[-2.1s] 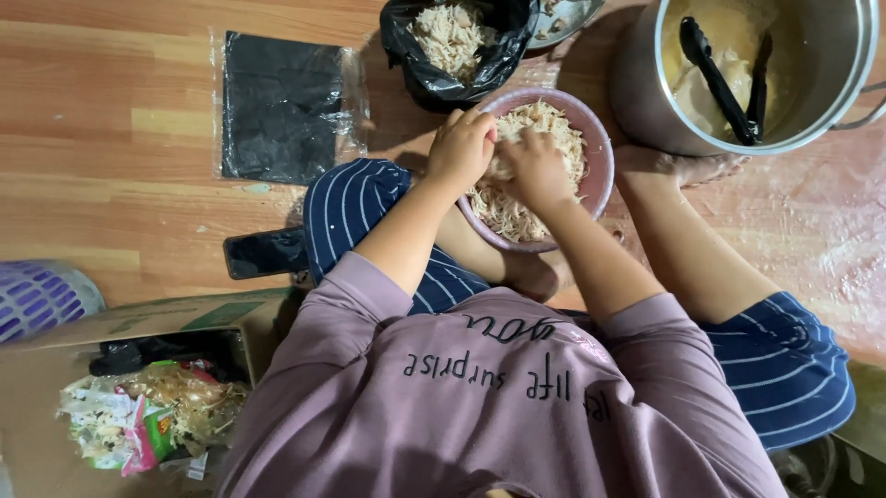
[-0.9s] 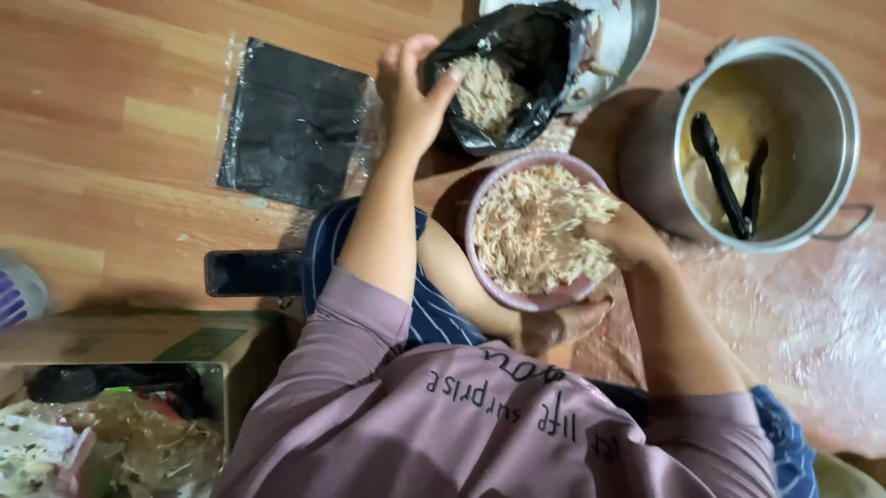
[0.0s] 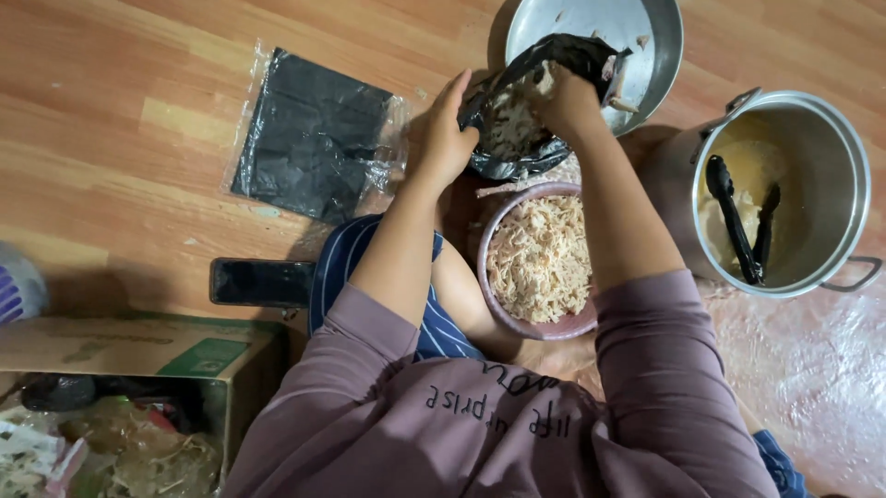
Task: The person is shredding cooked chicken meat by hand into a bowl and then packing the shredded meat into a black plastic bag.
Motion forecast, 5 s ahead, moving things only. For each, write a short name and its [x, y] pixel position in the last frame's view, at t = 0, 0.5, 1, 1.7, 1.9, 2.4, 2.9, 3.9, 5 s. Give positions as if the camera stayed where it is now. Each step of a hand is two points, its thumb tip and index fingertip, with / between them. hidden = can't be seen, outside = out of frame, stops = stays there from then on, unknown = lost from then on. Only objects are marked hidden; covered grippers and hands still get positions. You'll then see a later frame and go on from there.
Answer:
black plastic bag with handles: [526, 111] [534, 112] [537, 114] [532, 110] [537, 114] [542, 111] [528, 122] [545, 125] [541, 127]
shredded chicken meat: [533, 94] [551, 282] [551, 282] [551, 282] [551, 282] [551, 282] [551, 282] [556, 270] [551, 271]
left hand: [463, 133]/[465, 74] [469, 146]/[496, 139] [477, 145]/[486, 109] [478, 166]/[459, 127] [466, 115]/[448, 74] [458, 99]/[421, 41] [484, 111]/[458, 63] [500, 120]/[478, 81] [505, 124]/[479, 81]
right hand: [522, 91]/[553, 72] [530, 184]/[537, 178] [547, 184]/[547, 178] [604, 48]/[614, 33] [657, 20]/outside [730, 38]/outside [546, 116]/[542, 87] [522, 267]/[538, 213] [550, 264]/[552, 218]

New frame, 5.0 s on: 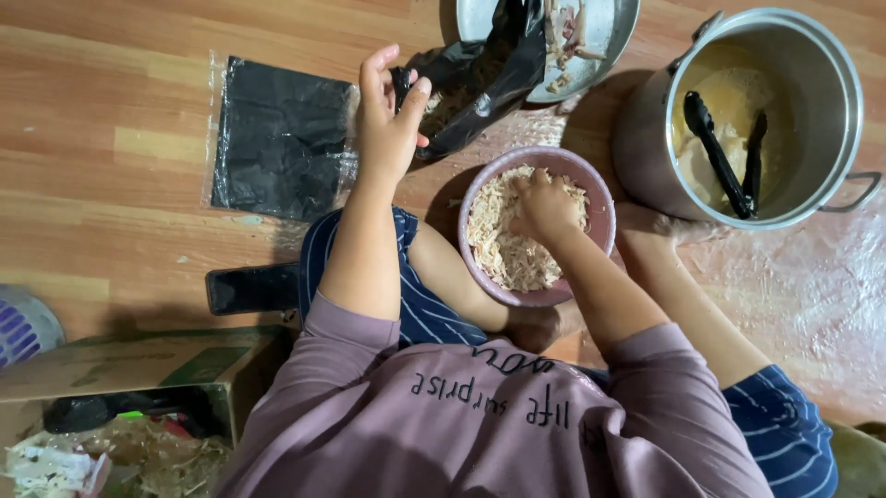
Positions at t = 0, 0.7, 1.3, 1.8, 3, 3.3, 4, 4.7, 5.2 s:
black plastic bag with handles: [473, 86] [473, 91] [463, 82] [459, 81] [433, 73] [442, 64] [453, 53] [458, 59] [459, 62]
shredded chicken meat: [521, 231] [525, 227] [536, 218] [551, 220] [399, 46] [483, 208] stops
left hand: [426, 88]/[393, 48] [393, 76]/[365, 42] [381, 71]/[356, 35] [378, 69]/[355, 32] [384, 72]/[335, 27] [379, 69]/[339, 23] [381, 72]/[343, 25] stops
right hand: [521, 224]/[516, 179] [555, 229]/[530, 200] [564, 227]/[563, 203] [585, 218]/[564, 205] [415, 49]/[422, 63] [458, 31]/[454, 26] [469, 124]/[486, 116] [467, 127]/[476, 113] [467, 156]/[464, 116]

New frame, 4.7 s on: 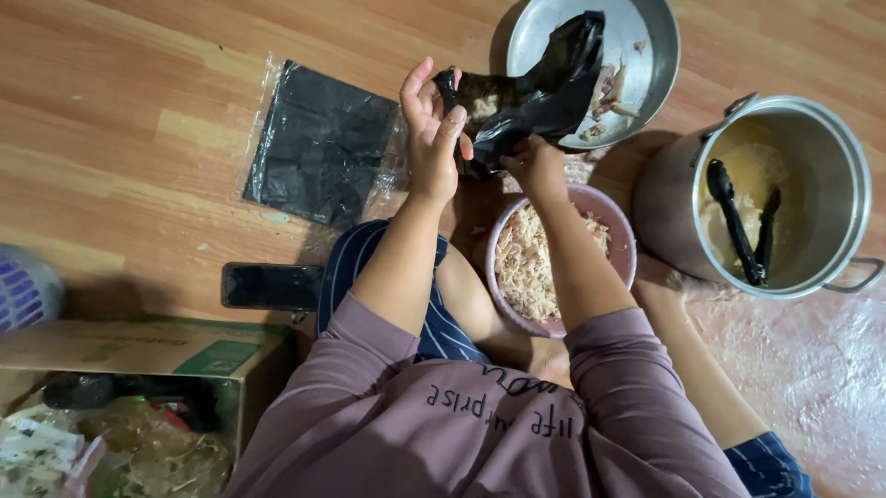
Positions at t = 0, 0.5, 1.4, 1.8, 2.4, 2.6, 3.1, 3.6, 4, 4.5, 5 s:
black plastic bag with handles: [519, 104] [520, 107] [513, 122] [520, 118] [527, 115] [546, 116] [550, 126] stops
shredded chicken meat: [529, 263] [529, 263] [529, 263] [529, 263] [529, 263] [529, 263] [567, 260] [561, 258] [561, 259] [591, 261] [567, 262]
left hand: [458, 111]/[426, 62] [460, 111]/[427, 62] [460, 113]/[428, 62] [461, 114]/[432, 61] [477, 123]/[446, 65] [479, 126]/[451, 67] [483, 130]/[458, 73] stops
right hand: [507, 164]/[519, 153] [504, 192]/[506, 154] [542, 90]/[540, 81] [576, 129]/[591, 125] [582, 86]/[568, 66] [600, 177]/[599, 183] [517, 277]/[511, 248] [527, 312]/[534, 248] [554, 282]/[561, 235] [599, 284]/[602, 232] [578, 256]/[579, 244]

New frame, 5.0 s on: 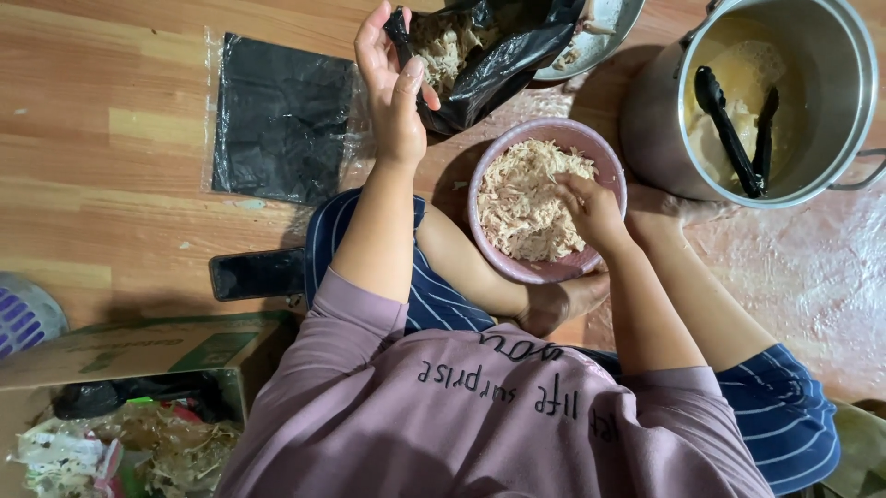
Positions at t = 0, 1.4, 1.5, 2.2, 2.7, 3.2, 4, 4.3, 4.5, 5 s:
black plastic bag with handles: [487, 58] [484, 53] [484, 51] [485, 54] [485, 59] [486, 51] [478, 23] [464, 24] [469, 26] [480, 34]
shredded chicken meat: [537, 199] [529, 200] [530, 197] [543, 190] [603, 175] [601, 141] outside [435, 31] [513, 183] [513, 183]
left hand: [412, 65]/[380, 9] [407, 63]/[378, 8] [407, 63]/[378, 9] [404, 65]/[375, 12] [403, 68]/[374, 14] [394, 62]/[369, 8] [379, 40]/outside [379, 41]/outside [382, 42]/outside [409, 42]/outside
right hand: [557, 194]/[558, 181] [526, 219]/[553, 185] [528, 205]/[556, 177] [570, 202]/[557, 160] [592, 194]/[599, 155] [578, 165]/[572, 129] [456, 40]/outside [484, 67]/[451, 29] [492, 45]/[508, 46] [443, 31]/[442, 22]

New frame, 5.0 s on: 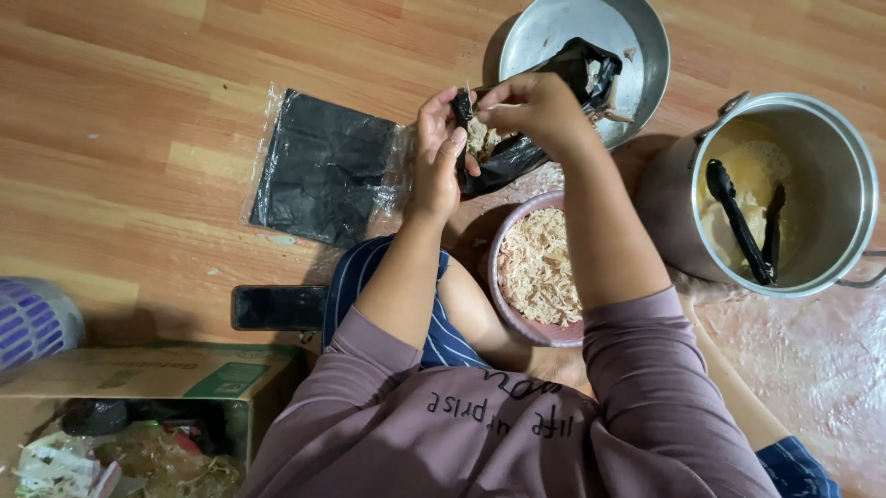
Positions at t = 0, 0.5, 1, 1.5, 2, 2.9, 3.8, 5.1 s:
black plastic bag with handles: [523, 127] [515, 119] [512, 136] [526, 151] [522, 150] [528, 157] [529, 159] [521, 164]
shredded chicken meat: [540, 267] [540, 267] [540, 267] [547, 269] [544, 266] [541, 274] [547, 265] [560, 268]
left hand: [460, 130]/[452, 89] [456, 127]/[446, 83] [459, 137]/[448, 91] [462, 148]/[454, 101] [460, 145]/[453, 99] [463, 149]/[458, 104] stops
right hand: [488, 118]/[488, 110] [537, 119]/[517, 102] [542, 128]/[544, 115] [551, 267]/[565, 242] [556, 261]/[562, 212] [561, 300]/[581, 254] [574, 303]/[586, 293] [584, 272]/[601, 248]

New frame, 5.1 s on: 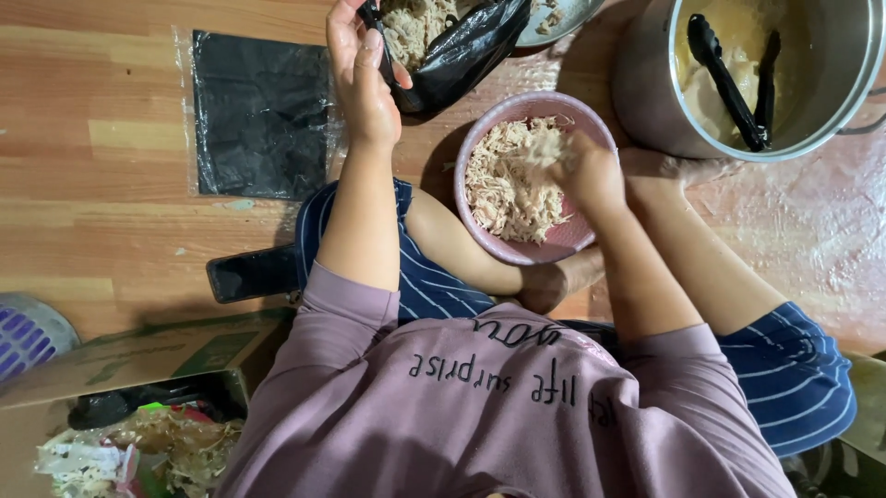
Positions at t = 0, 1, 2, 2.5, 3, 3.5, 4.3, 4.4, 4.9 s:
black plastic bag with handles: [446, 48] [444, 33] [415, 20] [403, 5] [405, 0] [420, 17] [437, 38] stops
shredded chicken meat: [526, 173] [548, 175] outside [415, 3] [493, 173] [493, 173] [515, 176] [516, 170] [550, 170]
left hand: [372, 38]/outside [359, 40]/outside [332, 21]/outside [331, 22]/outside [334, 21]/outside [345, 23]/outside [358, 30]/outside stops
right hand: [553, 173]/[567, 145] [576, 178]/[570, 157] outside [433, 8]/outside [434, 42]/outside [487, 124]/[492, 107] [529, 220]/[524, 156] [524, 224]/[515, 171] [577, 181]/[573, 145]

